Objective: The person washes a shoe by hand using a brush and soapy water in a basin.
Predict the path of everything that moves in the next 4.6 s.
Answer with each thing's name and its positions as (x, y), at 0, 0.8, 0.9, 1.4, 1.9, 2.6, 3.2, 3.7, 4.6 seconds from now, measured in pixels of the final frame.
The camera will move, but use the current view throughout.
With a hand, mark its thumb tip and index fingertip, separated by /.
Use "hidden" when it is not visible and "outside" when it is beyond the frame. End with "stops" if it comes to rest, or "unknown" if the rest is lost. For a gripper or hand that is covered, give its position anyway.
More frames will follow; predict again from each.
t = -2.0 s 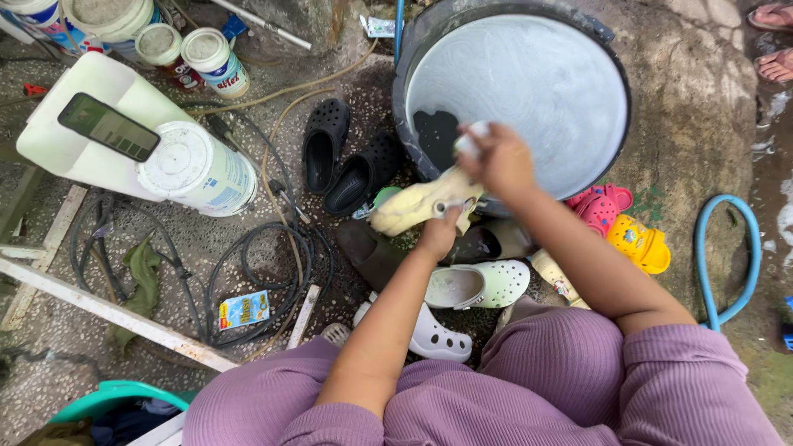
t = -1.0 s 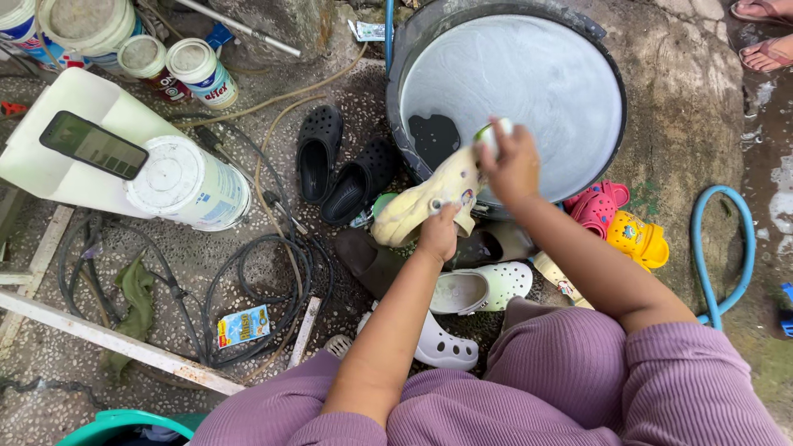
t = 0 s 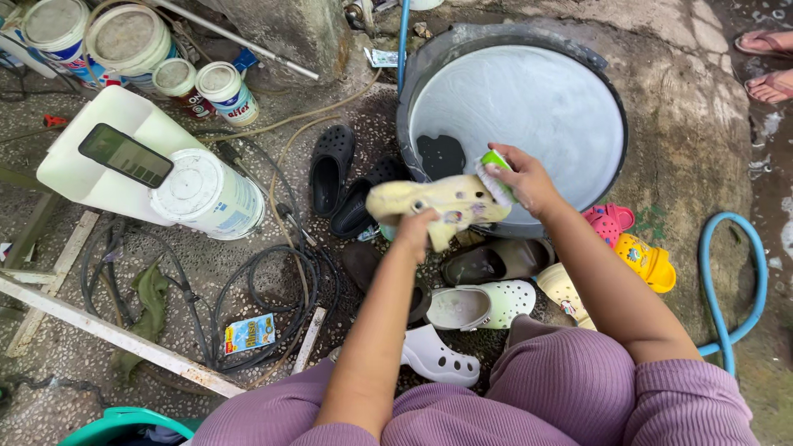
cream yellow clog: (439, 204) (441, 230) (442, 235) (442, 234) (443, 236) (454, 189) (479, 231) (468, 232) (472, 260)
green and white scrub brush: (496, 176) (472, 181) (453, 194) (446, 222) (448, 219) (534, 182) (487, 201) (492, 201) (471, 186)
left hand: (437, 214)/(437, 206) (419, 183)/(425, 190) (426, 188)/(428, 196) (428, 192)/(434, 199) (427, 200)/(430, 212) (423, 188)/(444, 175) (467, 230)/(439, 194) (492, 228)/(435, 190) (487, 219)/(460, 205)
right hand: (493, 167)/(491, 149) (465, 183)/(474, 150) (452, 205)/(458, 164) (444, 241)/(439, 212) (449, 230)/(445, 199) (539, 200)/(523, 123) (472, 202)/(485, 174) (485, 188)/(490, 178) (465, 210)/(466, 174)

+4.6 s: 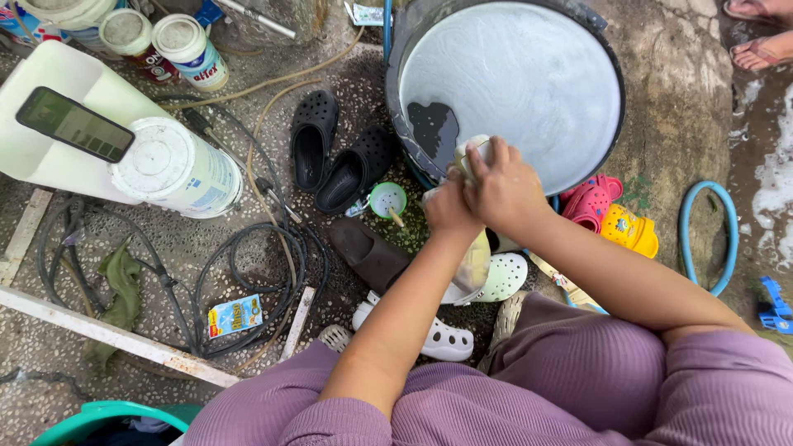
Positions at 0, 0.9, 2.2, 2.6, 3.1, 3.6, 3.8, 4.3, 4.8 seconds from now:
cream yellow clog: (471, 235) (487, 196) (466, 239) (462, 231) (480, 203) (471, 237) (472, 232) (463, 234) (483, 210)
green and white scrub brush: (476, 157) (475, 118) (465, 168) (447, 155) (461, 130) (452, 182) (452, 143) (448, 181) (480, 136)
left hand: (487, 193)/(459, 177) (494, 211)/(472, 196) (479, 193)/(461, 186) (471, 193)/(454, 183) (478, 230)/(460, 206) (469, 200)/(448, 194) (487, 209)/(455, 190) (466, 193)/(453, 182) (475, 229)/(464, 204)
right hand: (469, 184)/(471, 144) (475, 124)/(477, 99) (458, 194)/(456, 158) (440, 183)/(441, 148) (456, 136)/(464, 125) (449, 211)/(440, 169) (448, 167)/(442, 126) (446, 197)/(439, 159) (477, 160)/(477, 124)

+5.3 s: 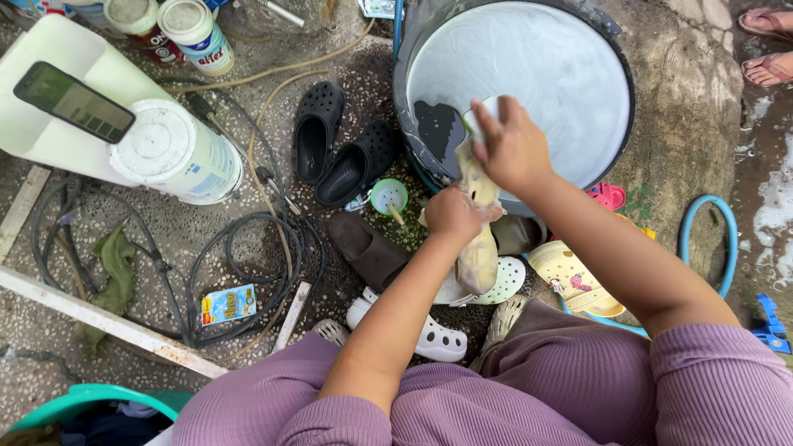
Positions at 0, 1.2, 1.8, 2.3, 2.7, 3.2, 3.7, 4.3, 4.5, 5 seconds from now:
cream yellow clog: (478, 217) (478, 224) (448, 176) (445, 174) (449, 172) (481, 204) (469, 192) (462, 197) (457, 207) (456, 205)
green and white scrub brush: (482, 119) (529, 169) (582, 158) (560, 162) (549, 160) (562, 143) (527, 141) (496, 130) (488, 164) (488, 172)
left hand: (497, 214)/(469, 196) (486, 200)/(463, 160) (376, 148)/(393, 145) (372, 148)/(388, 151) (376, 164)/(384, 165) (448, 231)/(445, 198) (476, 230)/(443, 187) (471, 223)/(457, 201) (470, 230)/(455, 208) (469, 223)/(454, 208)
right hand: (476, 143)/(476, 103) (553, 149)/(529, 134) (600, 130)/(569, 125) (571, 136)/(549, 131) (540, 140)/(543, 125) (542, 139)/(558, 134) (521, 126)/(540, 106) (480, 137)/(495, 105) (473, 179)/(483, 143) (480, 158)/(481, 150)

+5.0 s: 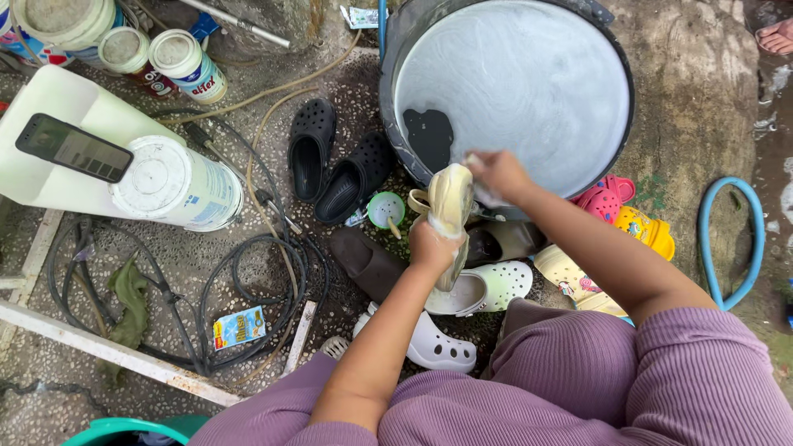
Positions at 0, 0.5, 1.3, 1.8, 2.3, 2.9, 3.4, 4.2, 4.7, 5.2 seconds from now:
cream yellow clog: (450, 217) (451, 229) (459, 253) (467, 242) (454, 239) (447, 214) (446, 222) (450, 215) (451, 214) (456, 220)
green and white scrub brush: (481, 180) (501, 157) (462, 207) (475, 191) (455, 190) (460, 146) (448, 148) (463, 137) (448, 148) (429, 192)
left hand: (464, 234)/(448, 220) (451, 223)/(449, 206) (451, 217)/(465, 221) (454, 216)/(451, 218) (465, 238)/(431, 209) (473, 274)/(425, 202) (467, 274)/(413, 206) stops
right hand: (471, 167)/(472, 159) (502, 138)/(503, 117) (458, 224)/(451, 174) (468, 205)/(473, 163) (453, 207)/(459, 160) (452, 164)/(444, 130) (445, 175)/(436, 149) (456, 143)/(455, 125) (444, 161)/(441, 140) (437, 201)/(426, 178)

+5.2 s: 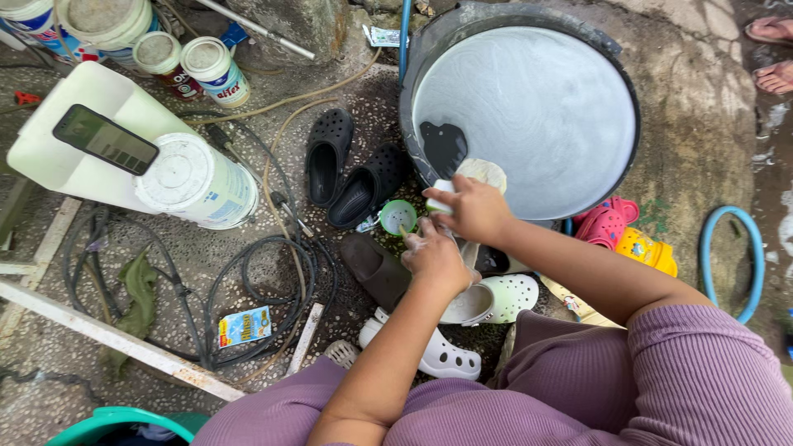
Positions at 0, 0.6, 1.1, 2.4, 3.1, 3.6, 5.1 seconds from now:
cream yellow clog: (467, 223) (465, 217) (463, 218) (458, 223) (461, 210) (454, 222) (477, 238)
green and white scrub brush: (441, 196) (472, 149) (450, 159) (454, 188) (496, 146) (483, 149) hidden
left hand: (474, 277)/(428, 207) (470, 279)/(427, 208) (473, 281)/(428, 209) (471, 278)/(424, 206) (467, 281)/(424, 216) (466, 257)/(418, 213) (465, 268)/(448, 250)
right hand: (448, 204)/(438, 182) (463, 153)/(465, 136) (446, 179)/(444, 159) (451, 203)/(443, 175) (486, 157)/(487, 136) (476, 170)/(470, 142) (403, 223)/(395, 213)

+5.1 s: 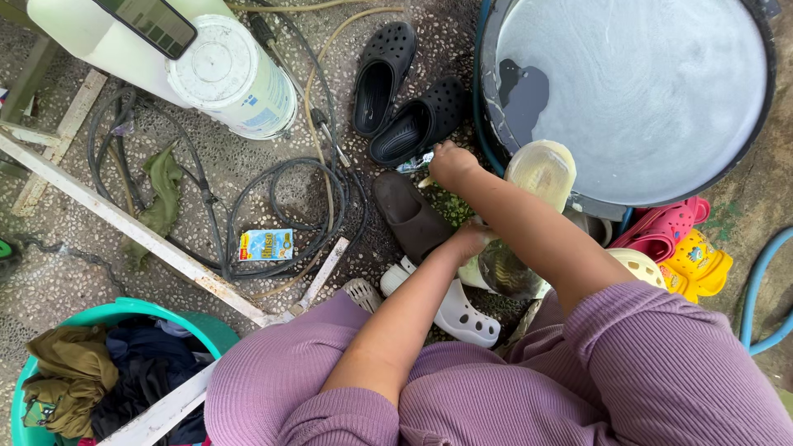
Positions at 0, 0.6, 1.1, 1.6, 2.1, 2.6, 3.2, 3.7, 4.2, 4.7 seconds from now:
cream yellow clog: (527, 204) (520, 215) (527, 188) (525, 189) (532, 178) (530, 186) (533, 179) (529, 186) (531, 180) (532, 179)
green and white scrub brush: hidden (541, 133) (544, 119) (540, 122) (558, 97) (519, 148) (557, 112) (525, 156) (560, 124) (561, 106)
left hand: (508, 232)/(492, 210) (518, 203)/(512, 198) (555, 241)/(493, 163) (537, 243)/(501, 164) (535, 241)/(504, 162) (535, 240)/(505, 163) (535, 240)/(503, 164) (534, 241)/(506, 172) (530, 244)/(498, 171) (531, 240)/(499, 167)
right hand: (451, 173)/(444, 161) (554, 161)/(552, 119) (538, 141)/(539, 103) (529, 145)/(527, 119) (543, 111)/(565, 109) (526, 160)/(520, 135) (543, 124)/(562, 127) (520, 186)/(515, 159) (545, 137)/(565, 146) (550, 120)/(556, 95)

